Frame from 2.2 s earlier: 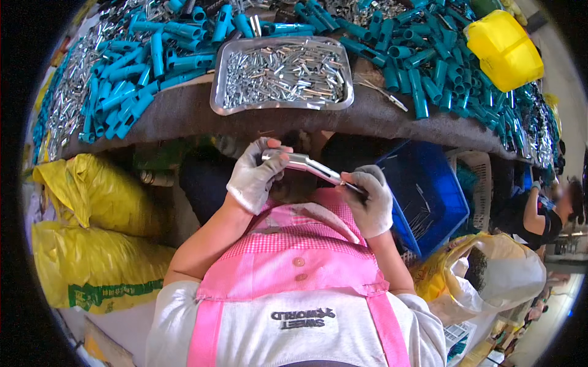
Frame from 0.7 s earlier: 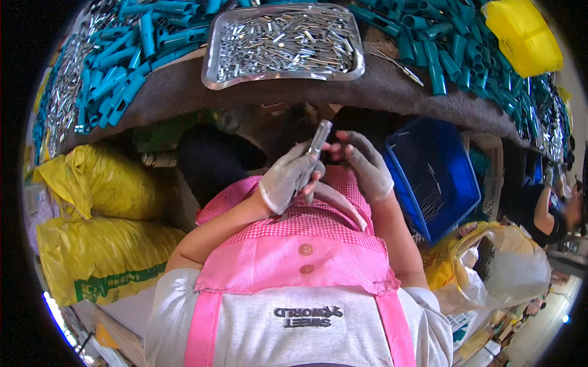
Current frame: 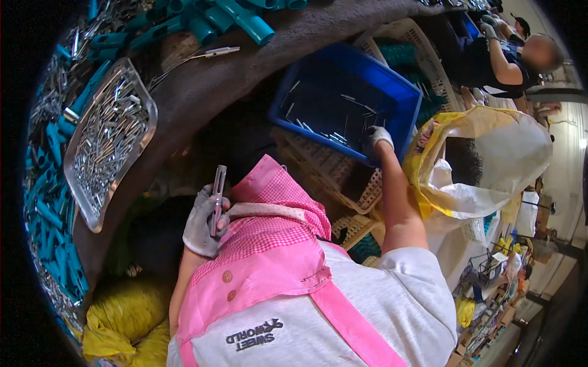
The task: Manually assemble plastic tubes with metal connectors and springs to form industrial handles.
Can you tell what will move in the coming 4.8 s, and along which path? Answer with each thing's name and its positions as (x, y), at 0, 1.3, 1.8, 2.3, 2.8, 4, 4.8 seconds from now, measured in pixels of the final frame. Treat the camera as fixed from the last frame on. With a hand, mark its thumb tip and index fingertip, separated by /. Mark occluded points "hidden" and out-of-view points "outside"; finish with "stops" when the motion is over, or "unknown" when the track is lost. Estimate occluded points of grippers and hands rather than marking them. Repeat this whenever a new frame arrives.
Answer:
slotted metal tube: (218, 197) (221, 189) (174, 221) (171, 235) (190, 242) (207, 241) (210, 242)
thin metal rod with flat blade: hidden (342, 114) (228, 121) (190, 187) (203, 210) (221, 207) hidden
left hand: (211, 198)/(213, 186) (216, 189)/(220, 177) (165, 224)/(171, 206) (166, 244)/(173, 226) (183, 246)/(193, 223) (206, 253)/(213, 227) (202, 241)/(216, 231)
right hand: (365, 138)/(366, 135) (344, 124)/(337, 119) (250, 135)/(241, 129) (204, 173)/(189, 172) (209, 217)/(199, 212) (228, 221)/(218, 213) (211, 214)/(206, 211)

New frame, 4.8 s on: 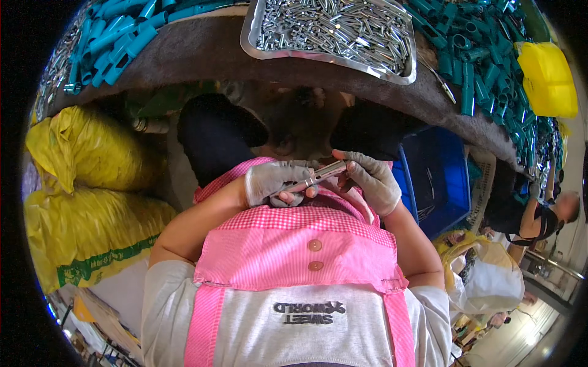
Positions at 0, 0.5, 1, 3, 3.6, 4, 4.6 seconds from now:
slotted metal tube: (312, 180) (312, 170) (245, 119) (180, 132) (216, 134) (236, 167) (261, 165)
teal slotted plastic tube: (131, 53) (131, 53) (131, 53) (117, 69) (284, 62) (287, 135) (313, 143)
left hand: (310, 173)/(324, 177) (310, 166)/(319, 182) (239, 115)/(244, 107) (175, 137)/(183, 129) (208, 140)/(217, 129) (239, 147)/(257, 144) (278, 134)/(288, 143)
right hand: (349, 164)/(334, 156) (345, 152)/(330, 144) (426, 34)/(419, 29) (128, 60)/(118, 54) (284, 40)/(292, 30) (300, 92)/(298, 114) (337, 100)/(328, 123)

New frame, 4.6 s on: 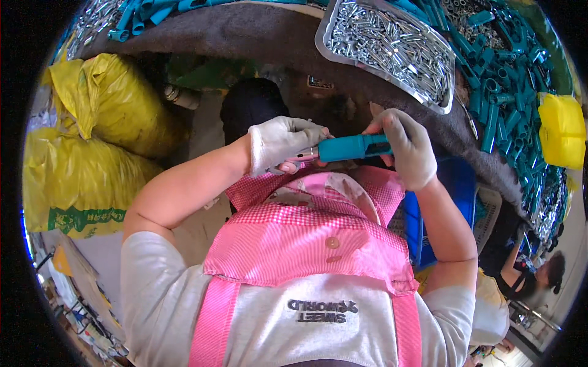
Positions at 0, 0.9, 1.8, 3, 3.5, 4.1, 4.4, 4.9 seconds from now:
slotted metal tube: (301, 156) (310, 152) hidden (293, 164) (283, 151) (289, 152) stops
teal slotted plastic tube: (355, 147) (344, 128) (342, 105) (297, 101) (294, 87) (306, 86) (319, 91) (301, 92)
small metal pin: hidden hidden (355, 106) (297, 92) (293, 87) hidden hidden hidden
left hand: (326, 131)/(330, 142) (333, 126)/(339, 131) (330, 105)/(341, 114) (297, 104)/(302, 95) (282, 84)/(306, 85) (297, 87)/(311, 87) (311, 99)/(317, 96) (300, 89)/(311, 93)
right hand: (388, 113)/(373, 132) (396, 91)/(394, 88) (374, 110)/(367, 100) (346, 71)/(345, 59) (358, 36)/(357, 30) (326, 102)/(333, 93) (322, 108)/(334, 103) (365, 45)/(363, 40)

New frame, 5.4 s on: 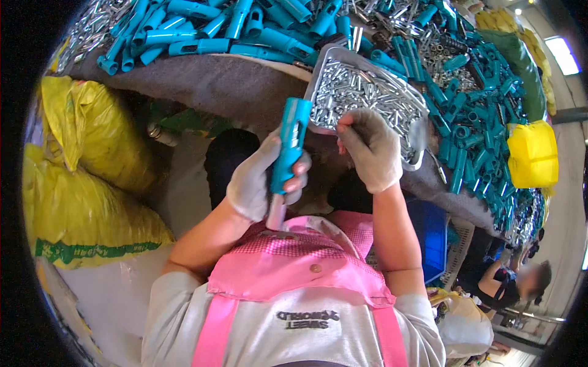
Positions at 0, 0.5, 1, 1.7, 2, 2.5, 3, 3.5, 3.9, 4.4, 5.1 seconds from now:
slotted metal tube: (276, 211) (283, 214) (277, 208) (253, 191) (247, 189) hidden hidden hidden hidden hidden hidden
teal slotted plastic tube: (290, 147) (317, 151) (292, 141) (257, 129) (268, 137) (317, 160) (350, 162) (352, 164) (350, 163) (349, 173) (333, 175)
black grip sleeve: hidden hidden (323, 41) (326, 42) (342, 45) (403, 163) (377, 167) (377, 169) (373, 167) (374, 172) (350, 165)
metal coil spring: hidden hidden hidden hidden hidden hidden hidden hidden (436, 114) (387, 168) (354, 167)
teal pistol-grip handle: hidden hidden hidden hidden hidden hidden hidden (462, 65) (462, 65) (462, 65) (447, 74)
left hand: (274, 135)/(297, 129) (306, 138)/(337, 154) (275, 130)/(313, 139) (242, 121)/(268, 123) (262, 139)/(271, 137) (311, 175)/(311, 148) (344, 185)/(342, 156) (354, 184)/(344, 164) (354, 185)/(347, 154) (352, 192)/(351, 164) (341, 196)/(334, 160)
right hand: (343, 126)/(344, 121) (333, 159)/(334, 153) (314, 174)/(311, 152) (339, 38)/(349, 34) (363, 39)/(361, 43) (379, 155)/(384, 128) (424, 128)/(420, 109) (423, 123)/(417, 105) (449, 125)/(450, 118) (390, 171)/(389, 150) (455, 84)/(456, 66)

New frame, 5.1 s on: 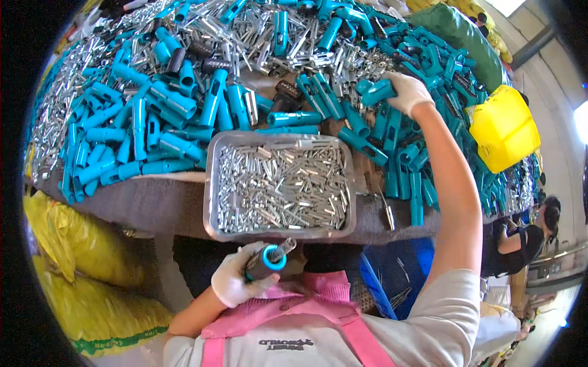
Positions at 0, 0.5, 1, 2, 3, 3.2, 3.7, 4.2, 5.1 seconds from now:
teal slotted plastic tube: (265, 262) (250, 282) (266, 322) (255, 307) (262, 302) (256, 300) (264, 317) (271, 314) (274, 325)
black grip sleeve: (263, 263) (254, 279) (271, 320) (260, 306) (265, 300) (261, 298) (271, 315) (277, 312) (281, 324)
metal coil spring: (285, 248) (287, 265) (289, 315) (291, 307) (289, 286) (292, 289) (295, 311) hidden hidden
teal pistol-grip handle: (378, 91) (332, 258) (302, 322) (339, 333) (361, 291) (357, 295) (324, 309) (310, 309) (316, 321)
left hand: (278, 279)/(262, 247) (252, 292)/(246, 270) (265, 340)/(276, 329) (258, 316)/(257, 301) (270, 319)/(270, 301) (259, 313)/(256, 291) (271, 335)/(273, 316) (268, 335)/(280, 323) (267, 342)/(277, 338)
right hand: (391, 98)/(387, 75) (338, 279)/(335, 245) (310, 318)/(298, 319) (298, 315)/(285, 304) (351, 318)/(346, 298) (349, 317)/(353, 291) (335, 326)/(327, 305) (315, 303)/(306, 305) (321, 319)/(312, 321)

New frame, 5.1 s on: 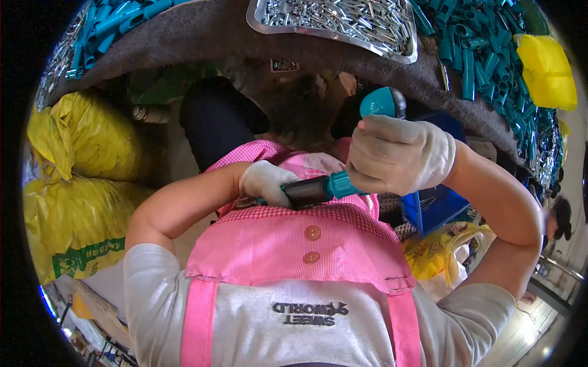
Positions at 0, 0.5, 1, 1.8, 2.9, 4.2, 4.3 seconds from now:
slotted metal tube: hidden hidden hidden hidden outside (303, 49) (307, 51)
teal slotted plastic tube: (298, 193) (296, 180) (267, 130) (281, 137) outside (277, 83) (280, 86)
black grip sleeve: (307, 192) (305, 180) (272, 127) (285, 134) (192, 30) (257, 117) (258, 122)
teal pistol-grip handle: (366, 165) (366, 175) (334, 91) (342, 107) (229, 85) (238, 144) (238, 149)
left hand: (286, 215)/(298, 212) (296, 200)/(303, 179) (286, 144)/(282, 121) (299, 149)/(301, 119) outside (279, 77)/(294, 56) (284, 81)/(300, 60)
right hand: (371, 166)/(362, 162) (369, 198)/(358, 176) (405, 126)/(389, 91) (439, 76)/(418, 42) outside outside outside

